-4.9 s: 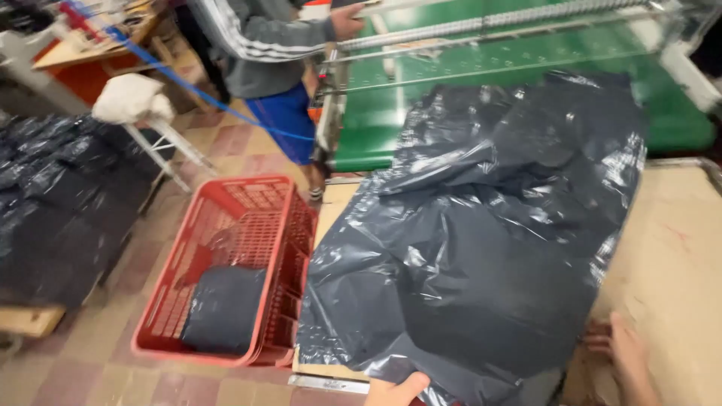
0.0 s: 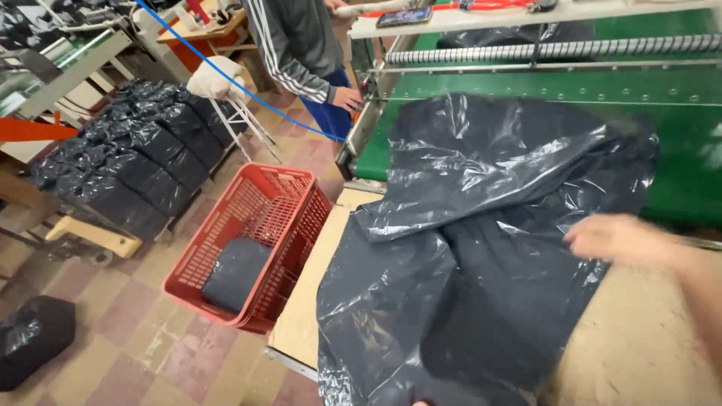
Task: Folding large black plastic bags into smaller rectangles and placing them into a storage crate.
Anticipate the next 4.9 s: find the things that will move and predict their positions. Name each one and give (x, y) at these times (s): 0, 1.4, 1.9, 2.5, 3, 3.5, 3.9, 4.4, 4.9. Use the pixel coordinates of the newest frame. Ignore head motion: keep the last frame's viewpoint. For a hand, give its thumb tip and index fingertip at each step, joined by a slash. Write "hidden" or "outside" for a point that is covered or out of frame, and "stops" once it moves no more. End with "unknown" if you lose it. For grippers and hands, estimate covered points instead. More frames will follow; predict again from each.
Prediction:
stack of large black plastic bags: hidden (425, 340) outside (488, 317) (479, 294) (475, 305) (484, 316) (474, 328) (476, 334)

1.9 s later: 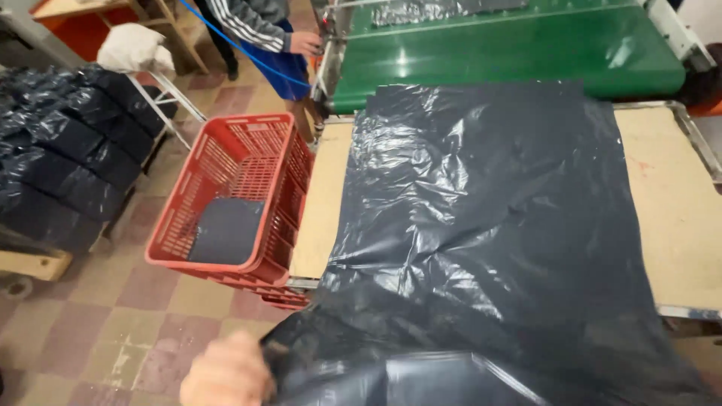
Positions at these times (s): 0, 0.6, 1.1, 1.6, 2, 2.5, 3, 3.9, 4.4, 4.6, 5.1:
stack of large black plastic bags: (485, 271) (498, 195) (483, 185) (486, 188) (500, 189) (494, 200) (494, 209) (487, 205) (463, 192) (464, 190) (496, 221)
left hand: (256, 378)/(263, 383) (347, 173)/(350, 185) (348, 190)/(341, 201) (355, 224)/(354, 231) (355, 241)/(355, 245) (362, 273)/(360, 263) (358, 284)/(350, 282) (440, 188)/(427, 164) (481, 171)/(483, 154) (480, 165)/(481, 151) (343, 157)/(364, 177)

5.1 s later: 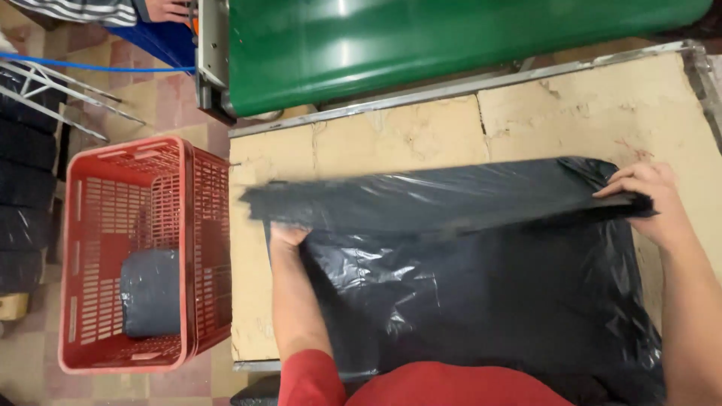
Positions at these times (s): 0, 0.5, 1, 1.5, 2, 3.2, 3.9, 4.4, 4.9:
stack of large black plastic bags: (463, 271) (457, 257) (456, 232) (444, 216) (439, 214) (439, 272) (480, 272) (473, 270) (478, 259)
left hand: (263, 198)/(300, 204) (269, 193)/(264, 177) (297, 174)/(292, 172) (337, 284)/(332, 261) (414, 234)/(394, 196) (379, 368)/(363, 360) (402, 295)/(398, 301) (513, 359)/(495, 306) (477, 265)/(451, 237)
right hand: (606, 194)/(597, 194) (598, 157)/(579, 137) (566, 132)/(579, 124) (568, 253)/(563, 232) (427, 212)/(435, 178) (394, 355)/(385, 333) (514, 309)/(502, 306) (517, 262)/(539, 233) (496, 224)/(508, 185)

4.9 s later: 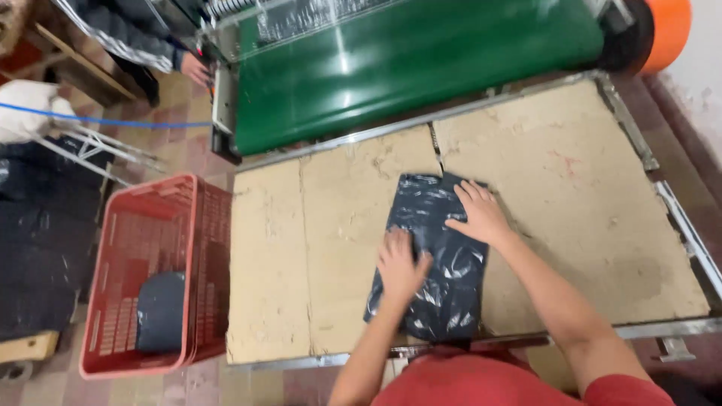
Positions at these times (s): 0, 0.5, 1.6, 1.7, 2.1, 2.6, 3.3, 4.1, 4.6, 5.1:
stack of large black plastic bags: (433, 255) (433, 258) (396, 251) (396, 253) (394, 259) (394, 254) (395, 246) (149, 385) outside (165, 309)
left hand: (430, 258)/(408, 236) (390, 233)/(384, 227) (403, 275)/(389, 258) (404, 282)/(391, 264) (398, 301)/(365, 282) (359, 327)/(340, 309) (372, 320)/(360, 296) (129, 375)/(126, 353) outside (128, 312)/(124, 313)
right hand: (447, 224)/(455, 190) (464, 211)/(468, 190) (459, 230)/(465, 214) (462, 232)/(467, 216) (451, 237)/(458, 220) (440, 247)/(455, 228) (445, 235)/(453, 225) (213, 314)/(178, 286) (251, 289)/(243, 275) (357, 252)/(356, 247)

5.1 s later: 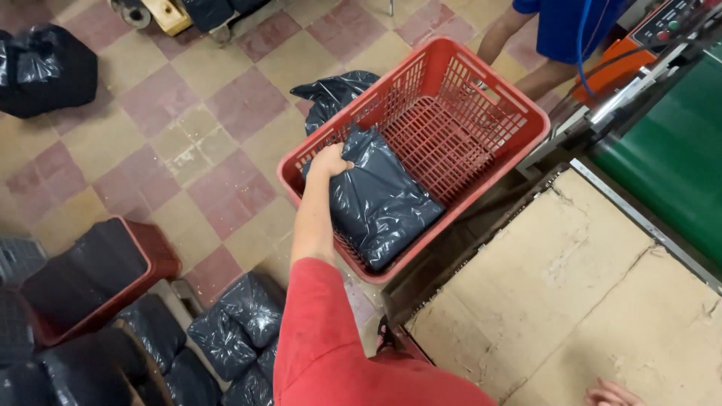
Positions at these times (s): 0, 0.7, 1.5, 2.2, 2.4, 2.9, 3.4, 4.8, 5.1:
stack of large black plastic bags: (378, 197) (365, 193) (361, 193) (366, 192) (385, 197) (594, 385) outside outside outside
left hand: (353, 165)/(344, 156) (400, 220)/(395, 174) (400, 226)/(400, 216) (386, 209)/(387, 190) (386, 189)/(391, 166) outside outside (461, 327)/(465, 312) (460, 322)/(455, 312)
right hand: (607, 393)/(596, 376) (554, 368)/(548, 352) (519, 391)/(513, 375) (506, 394)/(499, 380) (500, 383)/(482, 375) (608, 388)/(573, 352) outside outside outside

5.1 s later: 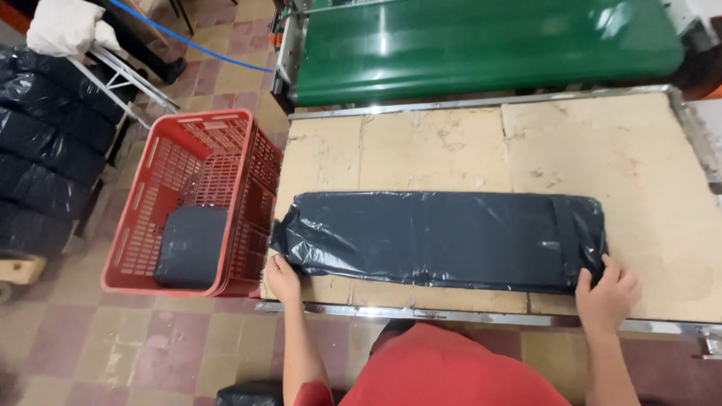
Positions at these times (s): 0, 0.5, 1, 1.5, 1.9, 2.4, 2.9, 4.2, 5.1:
stack of large black plastic bags: (440, 239) (437, 242) (438, 209) (439, 213) (437, 210) (445, 200) (440, 214) (446, 206) (439, 169)
left hand: (277, 258)/(280, 256) (295, 236)/(289, 240) (318, 221)/(306, 208) (316, 244)/(293, 248) (314, 245)/(286, 254) (306, 246)/(292, 260) (372, 208)/(374, 175) (358, 168)/(356, 169) (347, 173)/(328, 155)
right hand: (584, 269)/(603, 258) (573, 266)/(574, 263) (491, 237)/(497, 215) (484, 239)/(497, 222) (494, 205)/(499, 167) (470, 185)/(469, 133) (472, 211)/(470, 177) (499, 180)/(497, 173) (495, 171)/(509, 147)

